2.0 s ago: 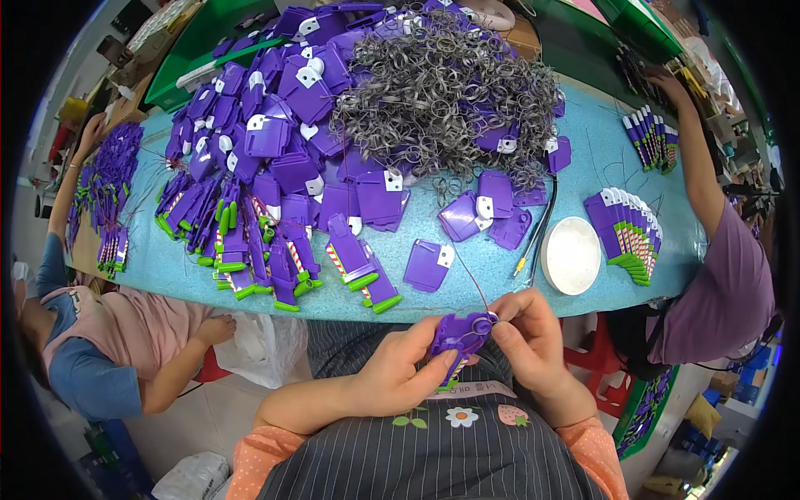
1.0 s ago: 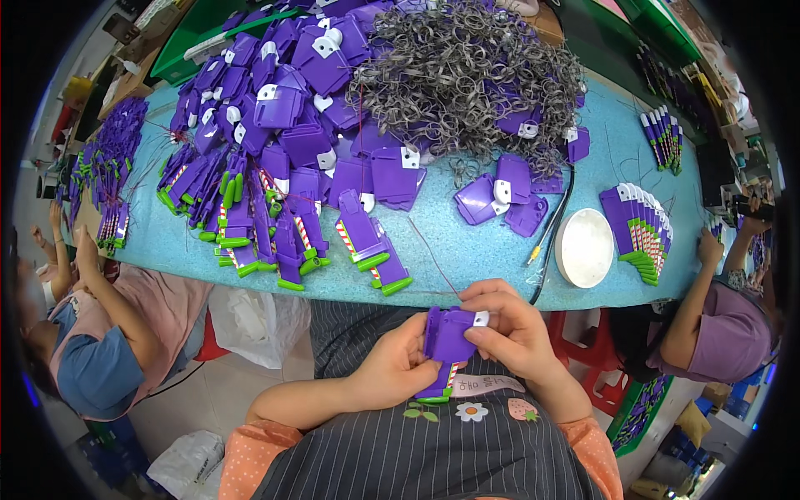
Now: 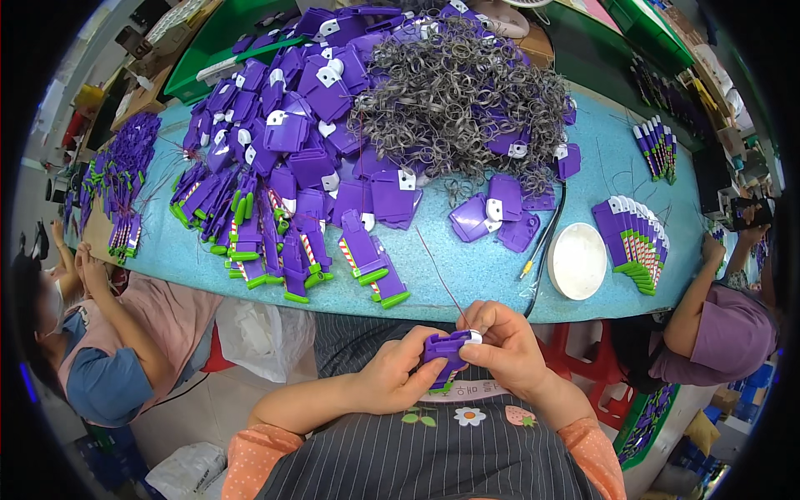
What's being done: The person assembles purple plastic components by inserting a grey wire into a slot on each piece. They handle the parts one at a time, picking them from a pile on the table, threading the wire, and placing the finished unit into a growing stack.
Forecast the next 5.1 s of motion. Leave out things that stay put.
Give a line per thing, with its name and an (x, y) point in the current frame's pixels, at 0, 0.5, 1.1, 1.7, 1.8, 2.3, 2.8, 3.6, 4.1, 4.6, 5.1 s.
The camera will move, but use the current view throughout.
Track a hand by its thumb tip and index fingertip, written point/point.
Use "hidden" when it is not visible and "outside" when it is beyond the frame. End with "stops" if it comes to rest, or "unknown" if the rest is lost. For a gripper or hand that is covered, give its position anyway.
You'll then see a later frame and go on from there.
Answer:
purple casing with striped green-tipped insert: (445, 357) (427, 307) (448, 321) (617, 218) (606, 224) stops
purple cover with white corner: (451, 350) (418, 297) (443, 316) (617, 208) (604, 215) stops
purple casing half: (394, 200) (394, 200) (394, 200) (394, 200) (397, 203) (437, 325) (298, 254) (386, 292) (403, 301) (419, 316) (421, 323)
purple cover with white corner: (395, 195) (395, 195) (395, 195) (395, 195) (399, 198) (446, 324) (460, 260) stops
striped purple insert with green tip: hidden hidden hidden hidden hidden hidden hidden (399, 330) (414, 340) (423, 355) (414, 352)
left hand: (441, 362)/(447, 340) (409, 301)/(415, 287) (445, 326)/(443, 305) (371, 223)/(386, 177) (374, 229)/(389, 183) (427, 350)/(432, 302) (287, 249)/(300, 245) (382, 297)/(399, 277) (406, 314)/(416, 289) (419, 333)/(425, 302) (422, 338)/(423, 311)
right hand: (462, 353)/(477, 339) (459, 350)/(463, 336) (465, 334)/(468, 330) (627, 217)/(631, 215) (616, 222)/(626, 218) (443, 356)/(451, 287) (370, 306)/(375, 237) (469, 308)/(454, 281) (453, 301)/(455, 288) (452, 311)/(457, 306) (439, 305)/(451, 280)

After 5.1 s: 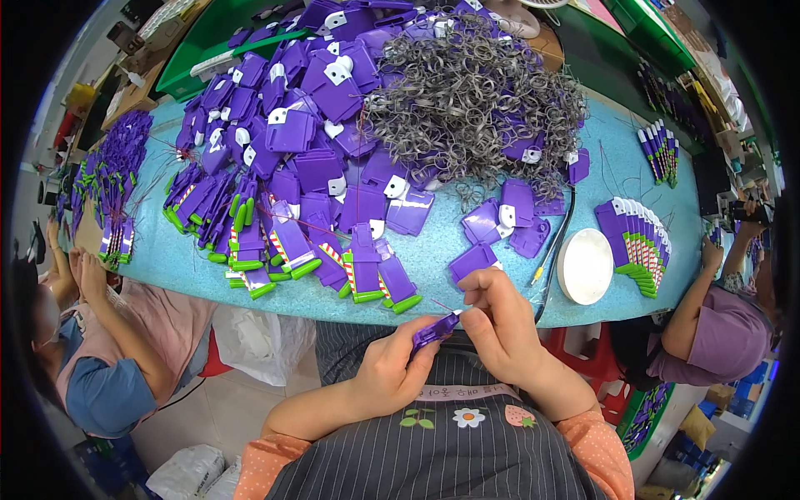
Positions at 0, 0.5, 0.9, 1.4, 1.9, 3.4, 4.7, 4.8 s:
purple casing half: (434, 331) (408, 316) (428, 325) (421, 316) (428, 329) (424, 333) (410, 318) (415, 322)
striped purple insert with green tip: (428, 361) (419, 358) (426, 355) (435, 351) (442, 372) hidden (420, 359) (423, 361)
left hand: (435, 346)/(436, 319) (417, 336)/(419, 302) (427, 340)/(421, 311) (425, 338)/(427, 303) (428, 357)/(435, 317) (422, 351)/(424, 324) (413, 333)/(420, 305) (419, 335)/(424, 307)
right hand: (455, 315)/(466, 288) (461, 293)/(465, 272) (450, 329)/(441, 307) (442, 327)/(440, 300) (442, 339)/(426, 321) (447, 340)/(458, 343) (525, 279)/(518, 256) (508, 278)/(495, 259)

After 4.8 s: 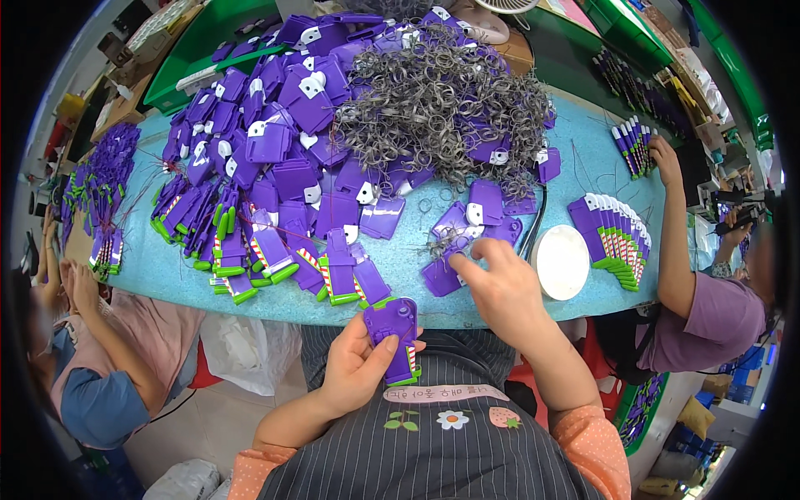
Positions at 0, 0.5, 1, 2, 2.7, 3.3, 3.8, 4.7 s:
purple casing half: (390, 322) (401, 287) (406, 276) (451, 328) (462, 387) (414, 340) (423, 356) (431, 356)
purple cover with white corner: (442, 275) (442, 275) (442, 275) (442, 275) (442, 275) (474, 250) (433, 352) (438, 357)
striped purple insert with green tip: (400, 361) (419, 334) (421, 326) (446, 369) (427, 377) (414, 384) (426, 394) (428, 385)
grey wire spring: hidden (473, 234) (575, 262) (472, 331) (477, 387) (429, 327) hidden hidden
small tangle of grey wire springs: (444, 245) (450, 239) (418, 222) stops
left hand: (395, 335)/(399, 308) (402, 303)/(407, 274) (409, 294)/(414, 264) (440, 354)/(457, 321) (443, 401)/(459, 382) (416, 369)/(427, 333) (427, 385)/(442, 343) (426, 371)/(431, 348)
right hand: (482, 277)/(467, 259) (481, 249)/(485, 250) (584, 271)/(582, 271) (489, 335)/(483, 333) (491, 379)/(481, 367) (479, 273)/(493, 263) (445, 351)/(440, 329) (446, 360)/(457, 349)

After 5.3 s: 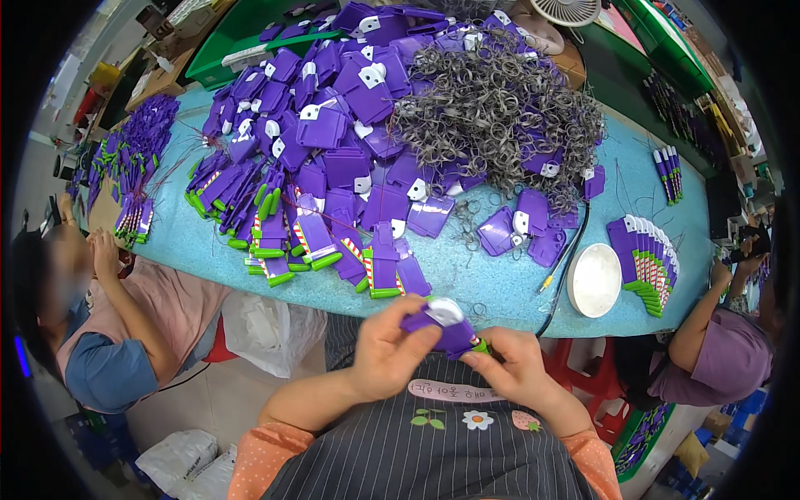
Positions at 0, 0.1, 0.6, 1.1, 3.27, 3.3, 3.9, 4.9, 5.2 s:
purple casing half: (436, 325) (442, 327) (477, 341) (630, 229) (622, 231) stops
purple cover with white corner: (440, 324) (446, 326) (480, 346) (630, 226) (622, 230) stops
striped purple insert with green tip: (464, 345) (464, 347) (567, 302) (631, 264) stops
purple casing half: (321, 129) (321, 129) (321, 129) (320, 120) (381, 279) (380, 282) (415, 313) (430, 323) (434, 323)
purple cover with white corner: (321, 124) (321, 124) (321, 124) (319, 115) (455, 262) stops
striped purple insert with green tip: (384, 262) (384, 262) (384, 262) (384, 262) (404, 328) (401, 330) (421, 355) (425, 363) (432, 366)
left hand: (432, 330)/(435, 310) (439, 333)/(444, 316) (465, 354)/(469, 323) (327, 135)/(297, 106) (369, 291)/(390, 271) (373, 293)/(393, 273) (415, 327)/(432, 306) (428, 340)/(449, 318) (432, 341)/(448, 321)
right hand: (462, 362)/(470, 349) (458, 363)/(466, 351) (480, 358)/(482, 338) (630, 238)/(640, 228) (437, 355)/(426, 330) (443, 351)/(429, 325) (461, 318)/(460, 296) (470, 323)/(471, 315) (469, 317)/(474, 313)

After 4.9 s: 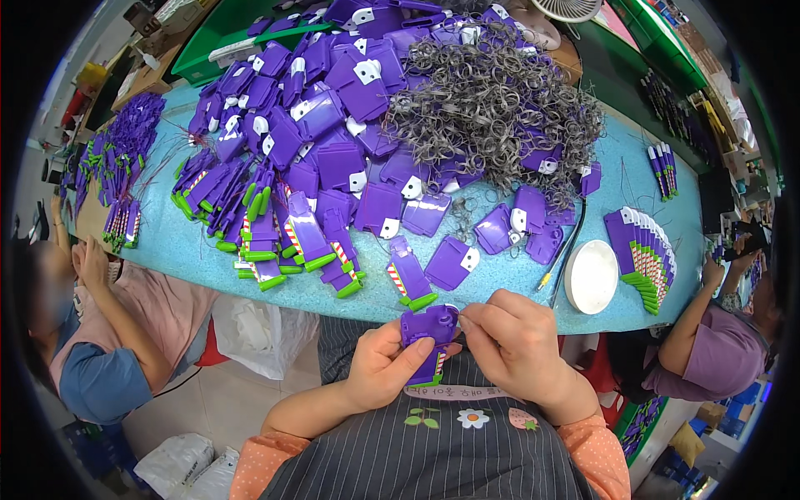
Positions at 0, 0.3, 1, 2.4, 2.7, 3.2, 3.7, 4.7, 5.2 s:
purple casing half: (429, 326) (432, 326) (441, 338) (406, 334) (382, 306) (458, 332) (483, 326) (428, 341) (453, 359)
purple cover with white corner: (451, 262) (451, 262) (451, 262) (451, 262) (451, 262) (451, 262) (451, 262) (456, 268) (464, 356)
striped purple insert with green tip: (425, 367) (430, 370) hidden (424, 366) (403, 352) (452, 375) (471, 372) (430, 389) (451, 398)
grey wire spring: (478, 308) (478, 308) (478, 308) (478, 308) (478, 308) (590, 287) (522, 331) (442, 327) hidden
left hand: (427, 343)/(447, 320) (430, 345)/(446, 323) (441, 353)/(446, 331) (408, 351)/(412, 319) (381, 327)/(387, 293) (452, 351)/(461, 319) (474, 352)/(489, 315) (428, 367)/(437, 328) (455, 389)/(470, 346)
right hand: (469, 325)/(471, 318) (469, 319)/(473, 315) (469, 333)/(475, 314) (473, 334)/(477, 320) (484, 322)/(495, 323) (598, 297)/(600, 299) (526, 337)/(525, 334) (459, 277)/(478, 253) (474, 356)/(470, 334)

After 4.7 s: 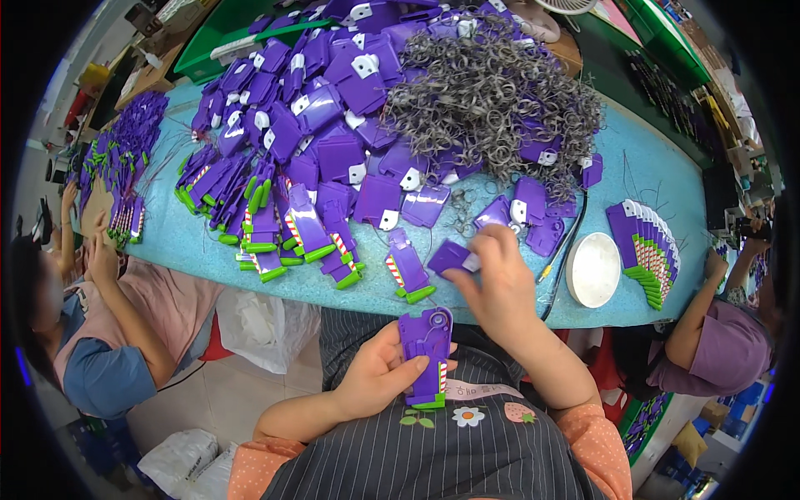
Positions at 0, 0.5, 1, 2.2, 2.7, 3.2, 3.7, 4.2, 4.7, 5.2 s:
purple casing half: (425, 332) (451, 351) (454, 346) (452, 330) (621, 280) (616, 218) stops
purple cover with white corner: (454, 260) (462, 348) (461, 345) (456, 328) (623, 278) (616, 216) stops
striped purple insert with green tip: (429, 381) (449, 391) (448, 384) (477, 353) (606, 304) (619, 274) (628, 246) stops
striped purple insert with green tip: (409, 267) (409, 267) (409, 267) (409, 267) (409, 267) (409, 267) (409, 267) (409, 267) (405, 265) (432, 317)
purple casing half: (378, 203) (378, 203) (378, 203) (378, 203) (378, 203) (426, 284) (473, 365) (446, 318) (342, 260) (412, 263)
purple cover with white corner: (379, 205) (379, 205) (379, 205) (379, 205) (379, 205) (426, 277) (488, 371) (459, 327) (487, 282) (487, 282)
left hand: (426, 359)/(435, 320) (454, 382)/(468, 338) (448, 360)/(452, 348) (446, 329)/(448, 312) (406, 256)/(403, 215) (376, 220)/(356, 185) (450, 374)/(468, 361) (431, 338)/(443, 300) (328, 264)/(349, 254) (400, 271)/(423, 255)
right hand: (457, 269)/(475, 245) (472, 349)/(468, 326) (469, 343)/(471, 319) (466, 351)/(473, 340) (616, 292)/(626, 272) (624, 231)/(642, 230) (489, 406)/(449, 331) (447, 347)/(475, 297) (418, 318)/(413, 281) (460, 346)/(446, 324)

